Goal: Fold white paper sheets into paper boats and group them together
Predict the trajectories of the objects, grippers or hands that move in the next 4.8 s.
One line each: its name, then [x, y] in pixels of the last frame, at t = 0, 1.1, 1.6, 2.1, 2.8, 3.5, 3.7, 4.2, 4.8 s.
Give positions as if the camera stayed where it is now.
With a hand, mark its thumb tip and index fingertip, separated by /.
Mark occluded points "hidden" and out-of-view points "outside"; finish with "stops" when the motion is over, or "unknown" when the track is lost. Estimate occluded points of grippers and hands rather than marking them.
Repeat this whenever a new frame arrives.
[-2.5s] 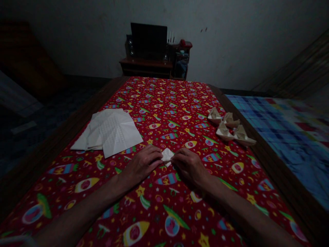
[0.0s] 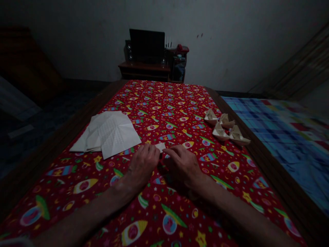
folded paper boat: [161, 149] [161, 144] [160, 144] [160, 144] [160, 144] [161, 153] [161, 153] [162, 149] [169, 151]
left hand: [152, 155]/[156, 157] [159, 145]/[160, 144] [156, 143]/[157, 141] [158, 144]/[155, 138] [153, 139]/[154, 141] [163, 146]/[163, 143] [163, 146]/[162, 147] [157, 145]/[154, 146] [157, 150]/[158, 149]
right hand: [167, 159]/[165, 153] [166, 146]/[164, 146] [165, 143]/[168, 145] [164, 142]/[168, 144] [169, 144]/[167, 144] [166, 145]/[165, 147] [167, 146]/[166, 148] [174, 143]/[172, 147] [183, 149]/[183, 153]

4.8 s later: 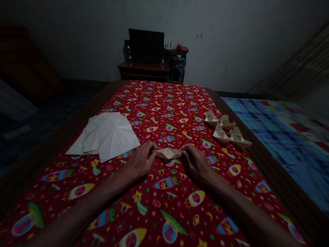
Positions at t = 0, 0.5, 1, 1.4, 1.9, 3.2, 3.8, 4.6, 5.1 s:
folded paper boat: [169, 154] [170, 154] [169, 156] [168, 158] [167, 161] [170, 157] [170, 157] [169, 154] [169, 157]
left hand: [156, 152]/[157, 152] [164, 153]/[165, 146] [157, 152]/[159, 155] [158, 155]/[162, 157] [167, 164]/[162, 164] [157, 155]/[160, 157] [163, 156]/[166, 154] [163, 148]/[166, 147] [169, 155]/[171, 151]
right hand: [184, 152]/[183, 155] [183, 155]/[184, 157] [175, 164]/[176, 150] [172, 161]/[176, 161] [171, 162]/[177, 167] [182, 164]/[184, 162] [181, 157]/[182, 162] [180, 158]/[180, 161] [177, 156]/[175, 154]

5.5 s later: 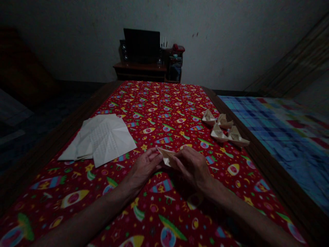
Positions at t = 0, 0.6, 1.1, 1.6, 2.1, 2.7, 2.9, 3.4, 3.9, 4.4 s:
folded paper boat: [168, 158] [168, 158] [171, 158] [173, 161] [173, 163] [169, 162] [167, 162] [169, 160] stops
left hand: [165, 154]/[164, 148] [167, 158]/[164, 159] [167, 159]/[165, 158] [169, 160]/[167, 161] [170, 163]/[168, 156] [167, 165]/[164, 154] [164, 167]/[162, 156] [162, 158]/[163, 160] [166, 158]/[168, 161] [168, 166]/[171, 162]
right hand: [176, 157]/[175, 160] [175, 159]/[174, 164] [175, 158]/[172, 166] [171, 158]/[168, 166] [169, 161]/[167, 170] [174, 162]/[173, 170] [174, 165]/[174, 174] [173, 165]/[174, 174] [175, 161]/[172, 162] [173, 164]/[176, 169]

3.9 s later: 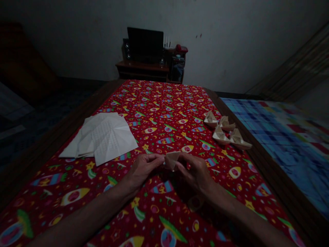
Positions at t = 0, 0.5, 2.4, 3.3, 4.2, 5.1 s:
folded paper boat: [172, 161] [171, 159] [224, 125] hidden [228, 124] [228, 124]
creased white sheet with writing: [113, 139] [113, 139] [113, 139] [113, 139] [111, 133] [155, 149]
left hand: [168, 159]/[170, 162] [170, 167]/[173, 163] [163, 162]/[169, 161] [162, 164]/[169, 164] [123, 151]/[128, 144] [162, 176]/[163, 166]
right hand: [177, 162]/[174, 163] [175, 165]/[177, 170] [227, 133]/[228, 135] unknown

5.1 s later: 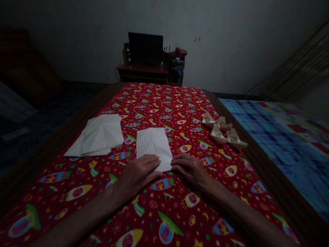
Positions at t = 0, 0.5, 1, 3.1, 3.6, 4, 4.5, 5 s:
creased white sheet with writing: [154, 148] [154, 148] [154, 148] hidden [108, 144] stops
white paper sheet: hidden hidden hidden [163, 150] [161, 154] [164, 155] [166, 153] [166, 157]
right hand: [174, 168]/[171, 167] [175, 169]/[171, 165] [175, 168]/[171, 166] [188, 163]/[185, 159] [185, 171]/[180, 171] [184, 171]/[177, 161] [183, 165]/[177, 167] [184, 168]/[179, 168]

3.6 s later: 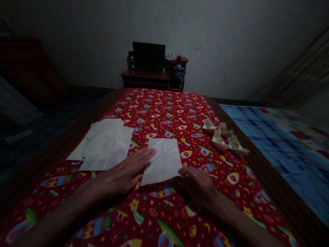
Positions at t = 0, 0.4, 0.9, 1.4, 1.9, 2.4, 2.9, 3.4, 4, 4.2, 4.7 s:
left hand: [140, 171]/[155, 154] [153, 174]/[159, 166] [153, 165]/[154, 168] [150, 170]/[150, 175] [150, 165]/[147, 172] [151, 161]/[147, 164] [172, 180]/[177, 164] [170, 179]/[176, 163] [171, 181]/[176, 165] [170, 180]/[173, 170] [150, 179]/[160, 169]
right hand: [185, 178]/[181, 177] [184, 178]/[177, 167] [184, 171]/[178, 173] [184, 174]/[180, 175] [182, 166]/[185, 174] [182, 164]/[185, 171] [182, 164]/[186, 172] [182, 164]/[186, 171] [182, 163]/[185, 168] [176, 177]/[169, 163] [181, 189]/[177, 169]

